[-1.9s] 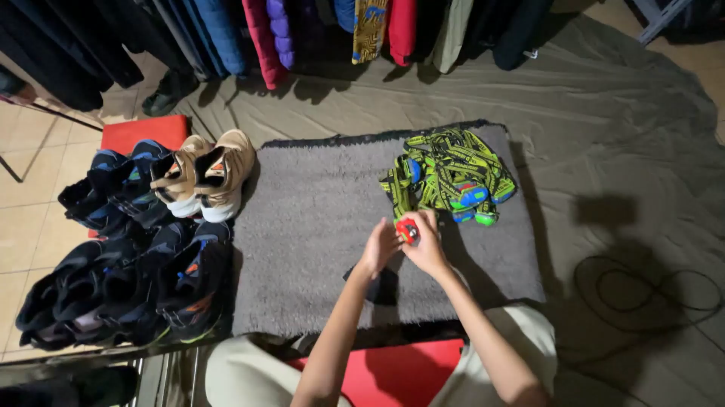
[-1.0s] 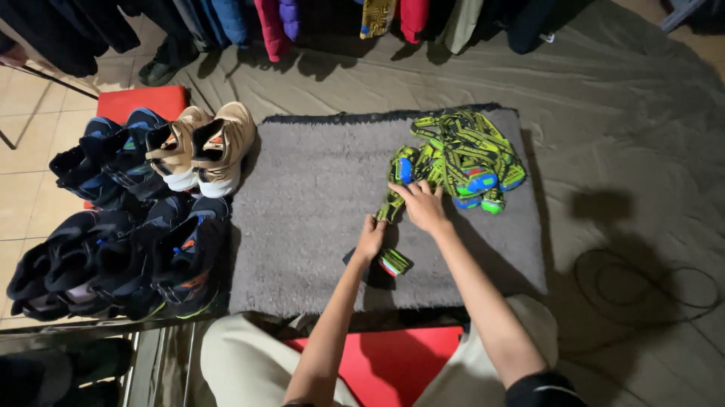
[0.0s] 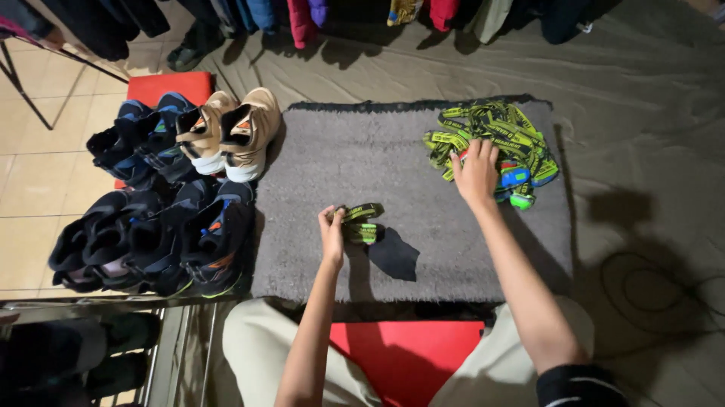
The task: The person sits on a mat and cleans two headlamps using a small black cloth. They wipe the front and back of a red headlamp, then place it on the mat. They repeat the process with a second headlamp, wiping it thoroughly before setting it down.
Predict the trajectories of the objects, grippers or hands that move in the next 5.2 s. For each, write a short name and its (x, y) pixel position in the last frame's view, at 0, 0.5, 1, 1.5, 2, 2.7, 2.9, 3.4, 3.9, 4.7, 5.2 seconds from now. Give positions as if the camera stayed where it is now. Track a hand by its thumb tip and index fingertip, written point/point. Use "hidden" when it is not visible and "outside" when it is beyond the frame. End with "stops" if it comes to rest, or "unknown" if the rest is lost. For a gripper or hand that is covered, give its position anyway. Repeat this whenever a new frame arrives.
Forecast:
red headlamp with green strap: (360, 230) (358, 239) (381, 279) (357, 279) (310, 282) (359, 278) (350, 274) (330, 295) (358, 307) (360, 307) (354, 316)
small black cloth: (393, 254) (393, 254) (393, 254) (393, 254) (391, 257) (429, 273) (354, 302) (334, 317) (363, 325) (366, 327) (373, 306)
blue headlamp with green strap: (451, 151) (442, 168) stops
left hand: (343, 210)/(334, 208) (351, 248)/(347, 241) (334, 278)/(340, 283) (356, 298)/(342, 272) (315, 287)/(305, 272) (346, 285)/(347, 256) (342, 286)/(341, 259) (322, 301)/(326, 271) (347, 304)/(357, 276) (347, 303)/(364, 289) (341, 302)/(358, 302)
right hand: (453, 156)/(471, 145) (396, 231)/(398, 215) (374, 273)/(376, 262) (392, 264)/(377, 257) (394, 257)/(399, 252) (418, 267)/(426, 264) (365, 315)/(352, 295) (344, 337)/(325, 325) (368, 330)/(356, 323) (383, 335)/(359, 329) (393, 307)/(367, 307)

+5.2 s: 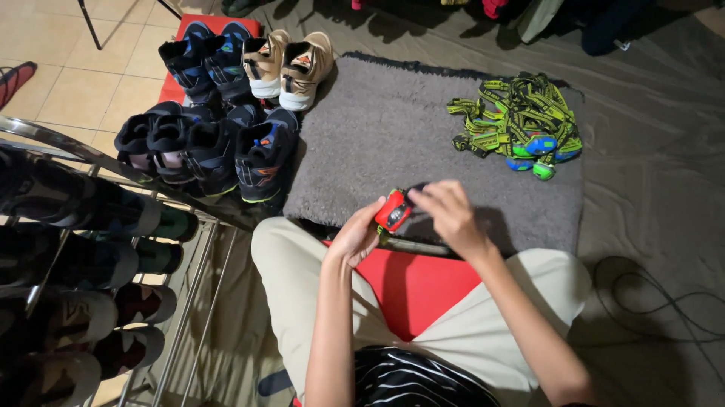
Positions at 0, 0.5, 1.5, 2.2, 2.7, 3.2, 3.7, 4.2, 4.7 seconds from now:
red headlamp with green strap: (393, 211) (392, 208) (376, 199) (365, 191) (384, 189) (388, 188) (390, 198) (394, 186) (391, 193)
small black cloth: (417, 196) (405, 202) (391, 180) (388, 182) (405, 183) (425, 194) (419, 203) (420, 207) (414, 209)
left hand: (386, 195)/(397, 203) (384, 196)/(397, 202) (366, 194)/(380, 191) (354, 190)/(360, 179) (382, 196)/(374, 178) (370, 187)/(386, 182) (370, 184)/(387, 205) (383, 190)/(374, 175) (396, 203)/(379, 184)
right hand: (434, 198)/(412, 194) (423, 208)/(403, 201) (396, 189)/(373, 190) (404, 184)/(388, 183) (409, 187)/(408, 181) (420, 188)/(415, 168) (396, 209)/(398, 183) (404, 200)/(412, 208) (400, 207)/(403, 189)

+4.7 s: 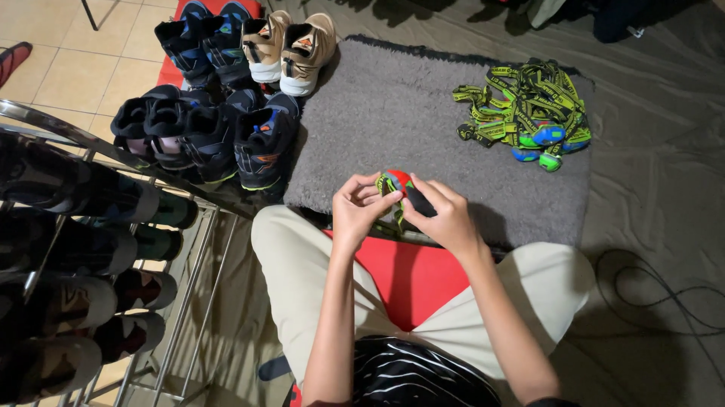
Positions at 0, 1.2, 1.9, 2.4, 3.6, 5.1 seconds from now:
red headlamp with green strap: (395, 183) (379, 184) (383, 178) (379, 181) (404, 187) (382, 186)
small black cloth: (419, 201) (431, 196) (430, 195) (429, 193) (429, 193) (450, 186)
left hand: (400, 194)/(382, 174) (371, 191)/(363, 171) (384, 183)/(370, 164) (385, 186)/(368, 167) (375, 192)/(385, 165) (352, 177)/(370, 163)
right hand: (404, 198)/(407, 180) (432, 195)/(435, 188) (396, 188)/(392, 169) (389, 192)/(388, 177) (427, 171)/(419, 166) (444, 176)/(445, 175)

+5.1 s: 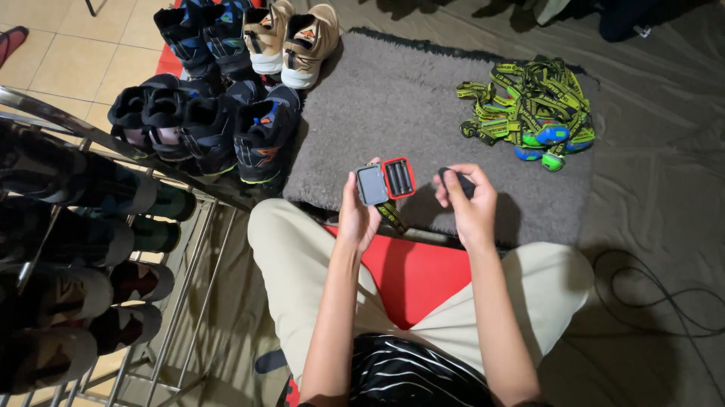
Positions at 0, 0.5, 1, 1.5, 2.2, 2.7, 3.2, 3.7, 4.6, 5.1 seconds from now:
red headlamp with green strap: (385, 182) (392, 184) (392, 183) (385, 183) (398, 185) (406, 182) (405, 189) (404, 186) (392, 185) (393, 185)
small black cloth: (458, 183) (420, 187) (417, 189) (413, 191) (429, 181) (440, 183) (431, 188) (431, 190) (421, 197) (426, 195)
left hand: (355, 172)/(373, 158) (359, 177)/(373, 168) (361, 173)/(378, 164) (350, 169)/(374, 155) (370, 174)/(387, 157) (382, 186)/(385, 164) (390, 199)/(381, 181) (377, 194)/(378, 184) (386, 188)/(385, 174) (376, 185)/(383, 173)
right hand: (449, 173)/(449, 172) (417, 185)/(408, 173) (419, 179)/(420, 181) (416, 185)/(412, 185) (415, 176)/(426, 175) (424, 174)/(433, 175) (424, 179)/(427, 181) (425, 180)/(426, 182) (413, 189)/(414, 189) (422, 193)/(414, 190)

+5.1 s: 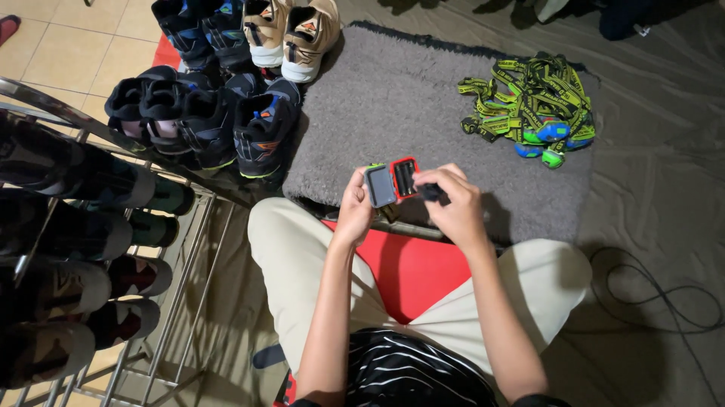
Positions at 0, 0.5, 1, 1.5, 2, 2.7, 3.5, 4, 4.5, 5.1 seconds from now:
small black cloth: (431, 192) (440, 190) (434, 199) (443, 196) (419, 204) (439, 194) (408, 199) (408, 192) (405, 190) (424, 196)
left hand: (377, 181)/(383, 170) (382, 183)/(387, 173) (383, 181)/(388, 172) (379, 181)/(381, 172) (373, 179)/(375, 167) (385, 185)/(387, 172) (391, 184)/(394, 175) (395, 183)/(398, 175) (396, 186)/(397, 174) (383, 182)/(372, 164)
right hand: (423, 190)/(415, 187) (422, 193)/(423, 185) (425, 199)/(419, 195) (428, 193)/(425, 192) (407, 195)/(402, 199) (426, 181)/(421, 186) (396, 193)/(395, 189) (400, 182)/(402, 180) (400, 181)/(395, 176) (408, 183)/(406, 180)

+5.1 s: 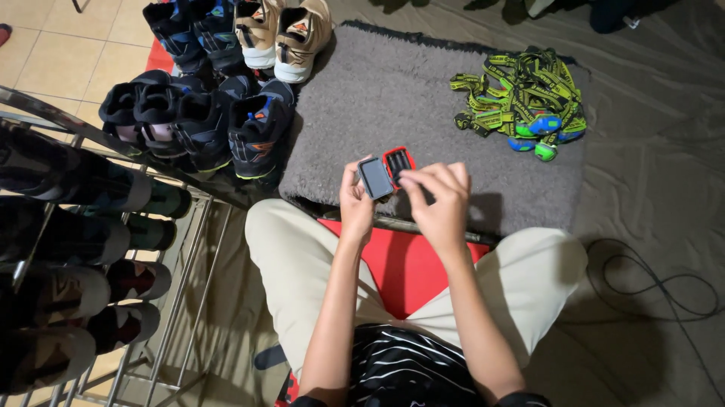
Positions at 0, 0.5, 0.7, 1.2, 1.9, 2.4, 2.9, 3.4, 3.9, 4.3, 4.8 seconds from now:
red headlamp with green strap: (387, 173) (399, 181) (387, 178) (398, 178) (401, 175) (406, 182) (407, 179) (410, 177) (398, 173) (399, 175) (391, 171)
small black cloth: (419, 190) (432, 162) (457, 169) (442, 189) (439, 190) (435, 198) (437, 196) (444, 196) (447, 186) (414, 187) (429, 196)
left hand: (378, 178)/(367, 160) (389, 184)/(382, 163) (376, 180)/(369, 161) (385, 184)/(381, 164) (396, 180)/(382, 152) (396, 186)/(396, 157) (395, 182)/(398, 158) (404, 201)/(399, 155) (389, 182)/(386, 156) (389, 182)/(388, 160) (392, 195)/(375, 159)
right hand: (402, 177)/(401, 174) (436, 157)/(436, 155) (469, 159)/(465, 162) (422, 176)/(422, 166) (413, 184)/(416, 166) (408, 196)/(413, 169) (412, 191)/(415, 164) (418, 188)/(423, 163) (457, 183)/(463, 176) (410, 188)/(402, 187) (415, 185)/(412, 189)

